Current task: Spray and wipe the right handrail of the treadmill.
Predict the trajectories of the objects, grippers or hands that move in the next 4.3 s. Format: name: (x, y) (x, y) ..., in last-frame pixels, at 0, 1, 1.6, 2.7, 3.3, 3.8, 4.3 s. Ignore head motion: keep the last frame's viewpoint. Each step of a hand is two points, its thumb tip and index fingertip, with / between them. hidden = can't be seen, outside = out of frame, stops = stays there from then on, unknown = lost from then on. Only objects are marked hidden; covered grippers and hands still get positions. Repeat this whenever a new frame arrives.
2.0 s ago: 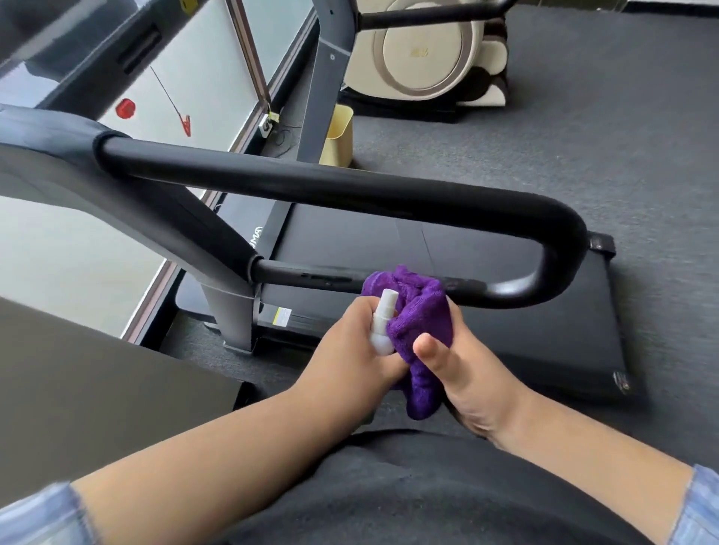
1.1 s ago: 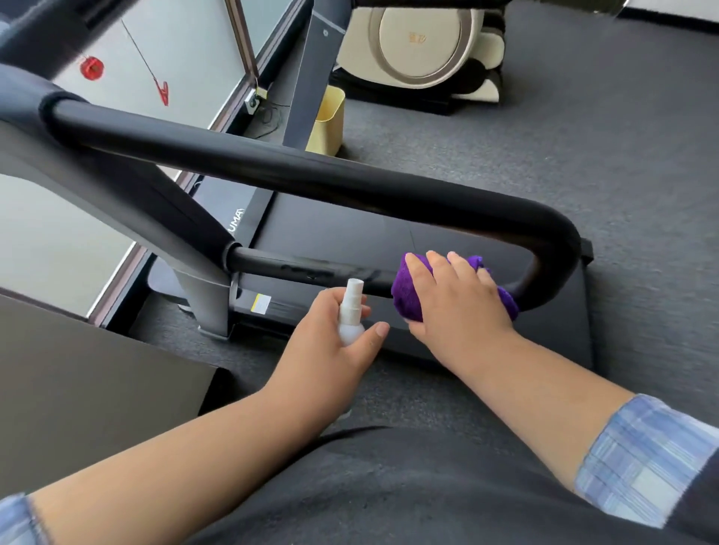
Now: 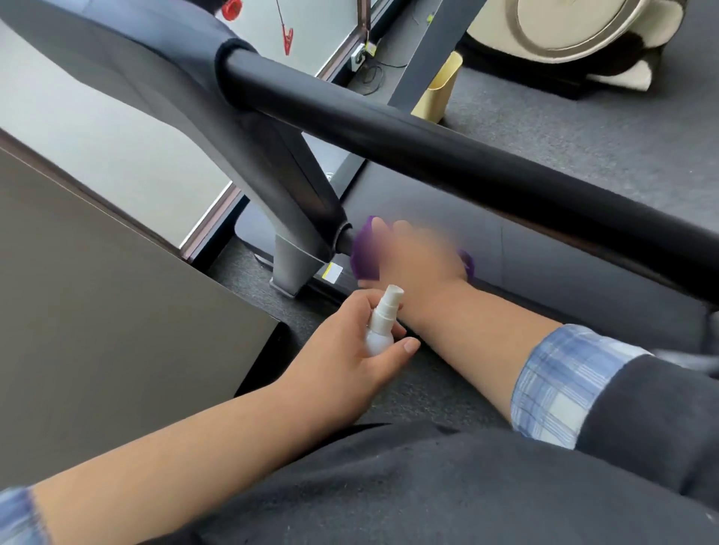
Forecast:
small white spray bottle: (380, 335) (289, 292) (315, 298) (611, 450) (616, 489) (493, 425) (314, 312)
purple cloth: (376, 249) (385, 252) (377, 236) (670, 298) (595, 330) (549, 312) (379, 236)
left hand: (415, 342)/(401, 309) (318, 311)/(321, 275) (341, 319)/(342, 284) (664, 461)/(656, 407) (671, 501)/(657, 445) (538, 434)/(522, 387) (349, 323)/(344, 291)
right hand: (372, 267)/(380, 213) (367, 277)/(391, 231) (336, 244)/(347, 215) (584, 359)/(560, 326) (554, 360)/(566, 291) (495, 335)/(515, 268) (332, 257)/(350, 205)

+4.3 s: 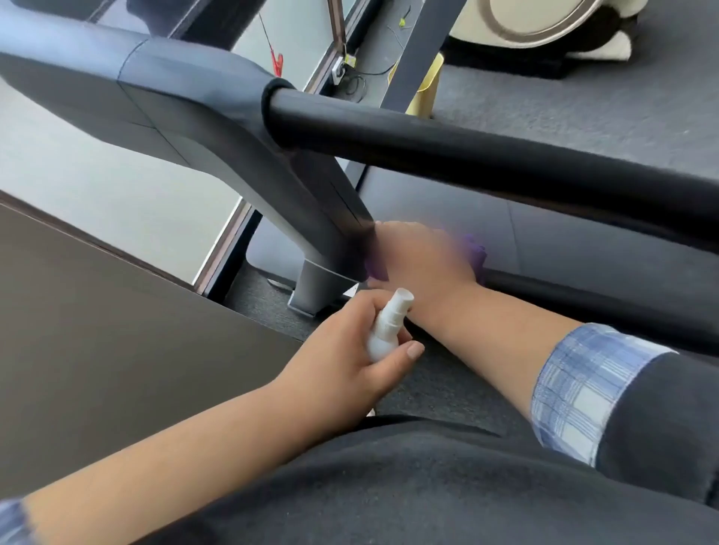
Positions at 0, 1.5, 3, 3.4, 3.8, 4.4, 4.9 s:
small white spray bottle: (382, 340) (448, 339) (364, 379) (472, 381) (656, 444) (537, 401) (355, 361)
purple cloth: (416, 249) (453, 266) (415, 252) (461, 268) (629, 310) (564, 290) (431, 258)
left hand: (420, 347)/(410, 315) (481, 366)/(483, 329) (400, 394)/(403, 356) (509, 408)/(510, 365) (695, 485)/outside (577, 415)/(573, 342) (387, 364)/(381, 310)
right hand: (371, 277)/(381, 222) (439, 280)/(445, 258) (383, 272)/(387, 224) (450, 292)/(448, 241) (623, 352)/(616, 282) (531, 323)/(536, 261) (401, 277)/(396, 227)

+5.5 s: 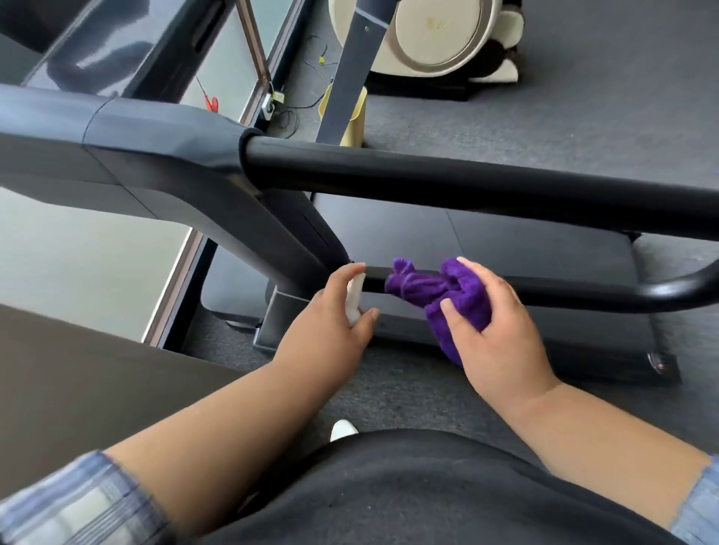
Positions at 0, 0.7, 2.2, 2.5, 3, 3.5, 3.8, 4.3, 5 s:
small white spray bottle: (353, 308) (377, 285) (548, 318) (583, 361) (559, 387) (525, 389) (500, 386) (418, 373) (348, 341)
purple cloth: (447, 298) (478, 373) (659, 295) (603, 287) (590, 282) (555, 287) (539, 285) (409, 273) (408, 276)
left hand: (377, 309)/(364, 265) (387, 291)/(381, 253) (562, 306)/(571, 261) (594, 351)/(611, 307) (577, 379)/(578, 331) (546, 380)/(538, 333) (521, 377)/(510, 330) (443, 368)/(431, 320) (375, 345)/(369, 294)
right hand: (445, 302)/(454, 260) (475, 364)/(475, 319) (647, 338)/(659, 260) (631, 313)/(594, 273) (563, 324)/(555, 272) (546, 291)/(537, 249) (532, 335)/(524, 247) (401, 314)/(403, 251) (393, 311)/(408, 265)

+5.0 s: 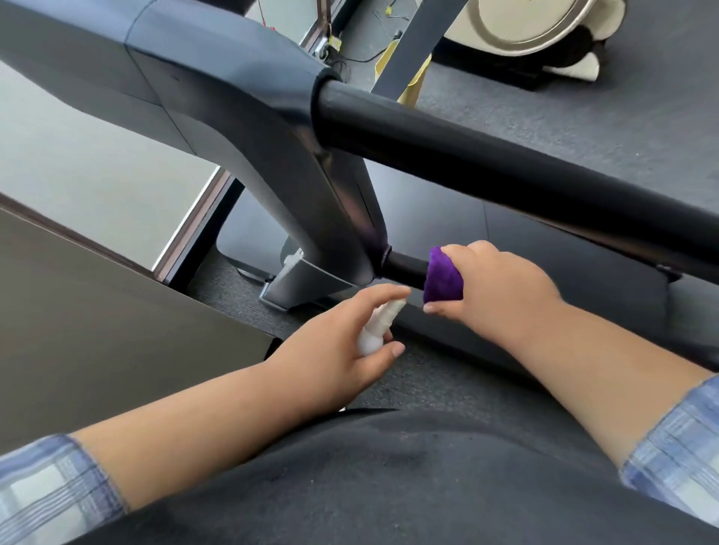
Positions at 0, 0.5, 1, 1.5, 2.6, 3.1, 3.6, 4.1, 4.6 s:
small white spray bottle: (372, 337) (390, 323) (371, 326) (463, 374) outside outside (669, 539) (522, 451) (391, 375)
purple cloth: (445, 276) (432, 263) (419, 249) (453, 277) (688, 338) (673, 342) (633, 336) (537, 302) (418, 259)
left hand: (399, 347)/(406, 291) (418, 338)/(436, 279) (394, 344)/(418, 292) (492, 392)/(511, 332) outside (706, 538)/outside (700, 544)/outside (550, 455)/(572, 396) (415, 383)/(431, 326)
right hand: (421, 310)/(447, 264) (410, 286)/(438, 272) (388, 269)/(397, 244) (452, 295)/(454, 262) outside/(688, 331) (629, 365)/(641, 312) (632, 370)/(627, 303) (534, 334)/(532, 276) (415, 282)/(413, 253)

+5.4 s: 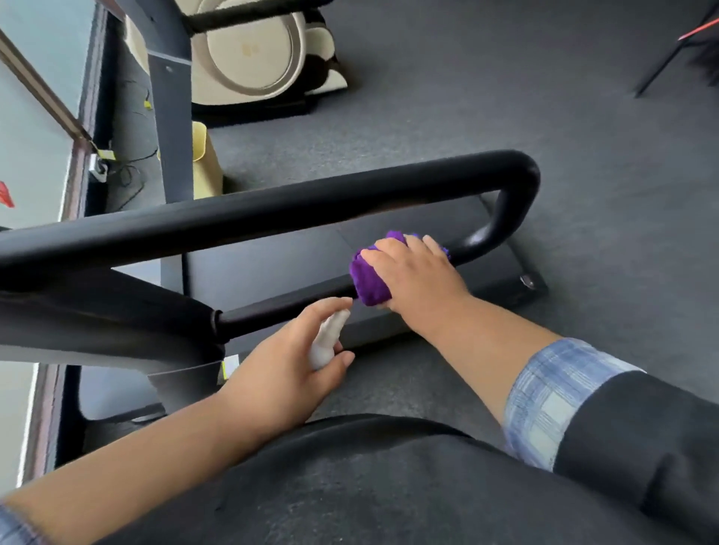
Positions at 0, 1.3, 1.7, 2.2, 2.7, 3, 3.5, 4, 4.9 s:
small white spray bottle: (322, 351) (309, 363) (368, 340) (408, 318) (336, 367) (201, 415) (199, 378) (373, 328) (536, 341)
purple cloth: (382, 270) (331, 286) (421, 270) (537, 98) (320, 189) (153, 217) (91, 244) (354, 190) (511, 230)
left hand: (351, 360)/(355, 307) (337, 375)/(337, 317) (392, 346)/(404, 295) (432, 307)/(421, 243) (368, 351)/(341, 292) (258, 389)/(192, 332) (253, 359)/(212, 296) (409, 335)/(403, 255) (545, 340)/(552, 282)
right hand: (378, 303)/(367, 252) (339, 308)/(312, 275) (437, 291)/(422, 282) (530, 132)/(569, 12) (309, 253)/(291, 159) (133, 287)/(93, 180) (100, 295)/(62, 187) (361, 232)/(347, 155) (504, 238)/(512, 205)

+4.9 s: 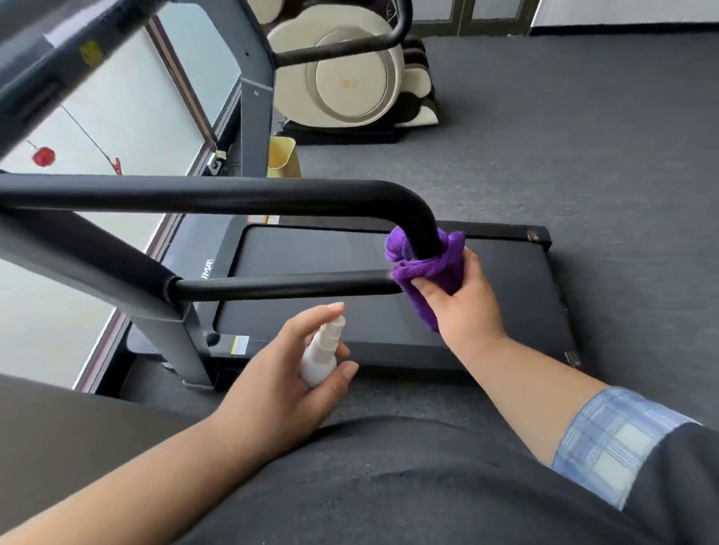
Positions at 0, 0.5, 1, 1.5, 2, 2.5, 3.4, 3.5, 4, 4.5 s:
small white spray bottle: (318, 362) (244, 366) (180, 356) (130, 355) (120, 322) (206, 321) (82, 338) (90, 336) (206, 331) (437, 364)
purple cloth: (427, 270) (350, 328) (352, 283) (249, 283) (181, 289) (341, 277) (189, 286) (191, 287) (321, 281) (483, 343)
left hand: (349, 370)/(342, 309) (283, 372)/(266, 309) (222, 360)/(199, 298) (174, 360)/(145, 303) (155, 328)/(147, 280) (231, 340)/(241, 286) (112, 349)/(118, 297) (120, 347)/(125, 293) (232, 352)/(243, 292) (463, 381)/(467, 323)
right hand: (411, 275)/(439, 246) (339, 304)/(348, 298) (346, 314)/(347, 264) (234, 311)/(244, 279) (177, 303)/(181, 283) (356, 314)/(336, 265) (188, 305)/(174, 267) (194, 303)/(184, 273) (330, 317)/(308, 274) (484, 356)/(483, 323)

